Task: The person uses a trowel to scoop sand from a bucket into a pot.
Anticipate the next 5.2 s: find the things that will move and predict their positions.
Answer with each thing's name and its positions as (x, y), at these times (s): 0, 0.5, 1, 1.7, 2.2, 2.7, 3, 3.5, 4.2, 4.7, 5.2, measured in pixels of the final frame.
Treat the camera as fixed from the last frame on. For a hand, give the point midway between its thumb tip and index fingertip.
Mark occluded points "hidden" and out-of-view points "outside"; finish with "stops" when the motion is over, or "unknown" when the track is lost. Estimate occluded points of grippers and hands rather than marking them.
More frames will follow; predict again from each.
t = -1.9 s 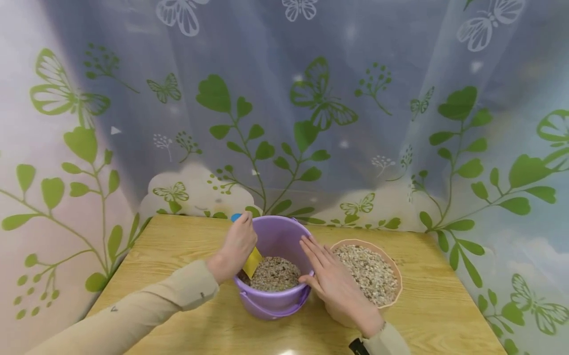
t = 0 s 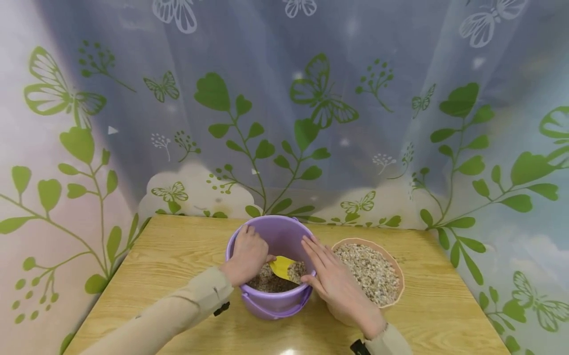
yellow trowel with blue-tipped handle: (277, 264) (276, 257) (266, 253) (264, 259) (261, 258) (260, 258) (262, 258) (289, 252) (342, 262) (358, 273) (358, 271)
left hand: (267, 253) (264, 249) (251, 244) (247, 252) (246, 252) (244, 252) (246, 251) (273, 245) (322, 254) (340, 267) (341, 265)
right hand: (301, 254) (301, 255) (302, 254) (301, 255) (325, 256) (380, 259) (386, 264) stops

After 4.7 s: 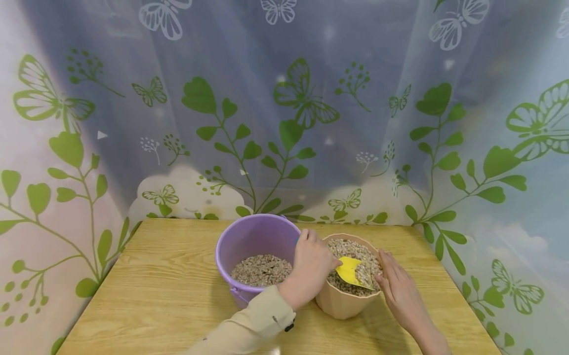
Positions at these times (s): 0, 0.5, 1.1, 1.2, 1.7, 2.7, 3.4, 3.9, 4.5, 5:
yellow trowel with blue-tipped handle: (343, 266) (343, 264) (331, 261) (328, 260) (314, 245) (284, 234) (253, 248) (244, 250) (246, 260) (250, 266)
left hand: (326, 261) (327, 259) (316, 251) (313, 248) (301, 234) (267, 228) (241, 231) (243, 244) (244, 240) (249, 249)
right hand: (372, 258) (372, 258) (372, 258) (372, 258) (373, 258) (370, 258) (301, 250) (295, 252) stops

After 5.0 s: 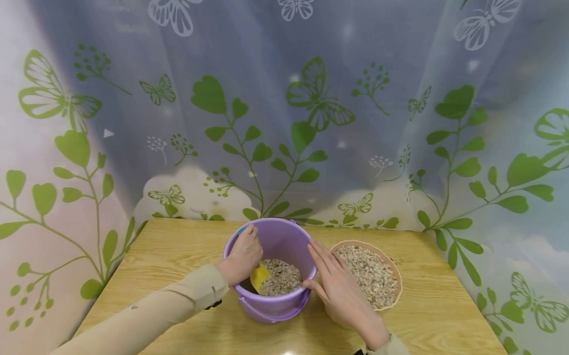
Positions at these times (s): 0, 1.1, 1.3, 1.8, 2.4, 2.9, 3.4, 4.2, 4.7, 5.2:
yellow trowel with blue-tipped handle: (258, 271) (270, 272) (271, 272) (272, 262) (268, 254) (266, 261) (266, 262) (267, 256) (295, 250) (335, 260)
left hand: (257, 254) (265, 258) (265, 257) (263, 251) (256, 246) (252, 254) (251, 256) (254, 251) (280, 244) (316, 251)
right hand: (306, 259) (306, 259) (306, 259) (306, 259) (306, 258) (306, 258) (321, 255) (383, 266) stops

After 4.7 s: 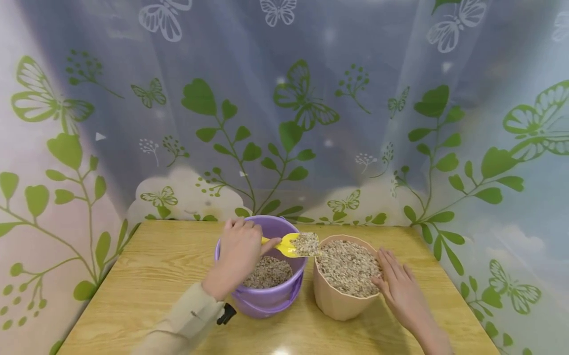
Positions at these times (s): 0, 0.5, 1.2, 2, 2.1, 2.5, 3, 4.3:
yellow trowel with blue-tipped handle: (284, 245) (323, 253) (345, 263) (340, 261) (339, 260) (330, 256) (323, 249) (273, 233)
left hand: (270, 239) (305, 245) (332, 257) (328, 253) (326, 252) (317, 247) (302, 230) (259, 227)

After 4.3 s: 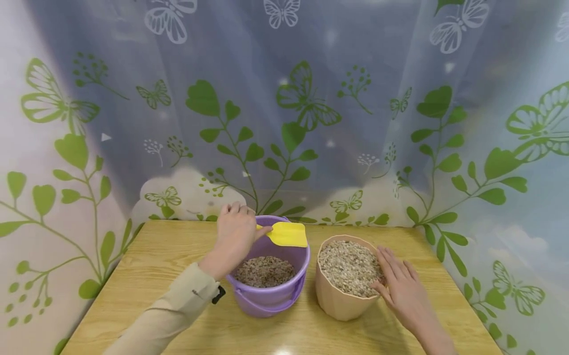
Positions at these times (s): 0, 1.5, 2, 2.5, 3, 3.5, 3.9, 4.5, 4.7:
yellow trowel with blue-tipped handle: (276, 233) (259, 260) (263, 263) (265, 267) (267, 266) (265, 255) (261, 250) (255, 250) (254, 250)
left hand: (262, 226) (253, 238) (262, 240) (262, 252) (260, 253) (255, 248) (248, 244) (243, 244) (242, 245)
right hand: (366, 260) (300, 252) (299, 251) (300, 251) (300, 251) (300, 252) (300, 251) (300, 251) (307, 251)

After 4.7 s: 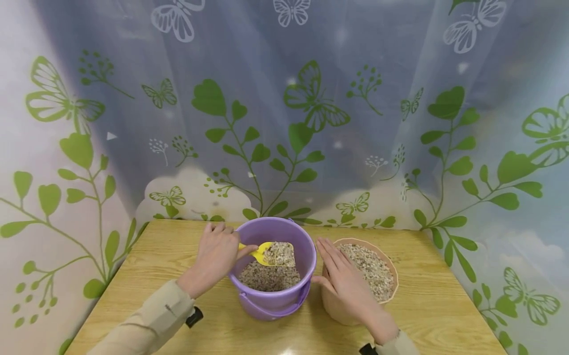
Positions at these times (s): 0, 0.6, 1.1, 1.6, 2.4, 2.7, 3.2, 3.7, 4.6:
yellow trowel with blue-tipped handle: (260, 252) (260, 252) (260, 249) (267, 243) (329, 235) (349, 241) (354, 250) (353, 247) (339, 239)
left hand: (247, 247) (247, 247) (247, 244) (254, 237) (313, 227) (333, 233) (343, 240) (343, 239) (327, 227)
right hand: (314, 254) (368, 255) (382, 263) stops

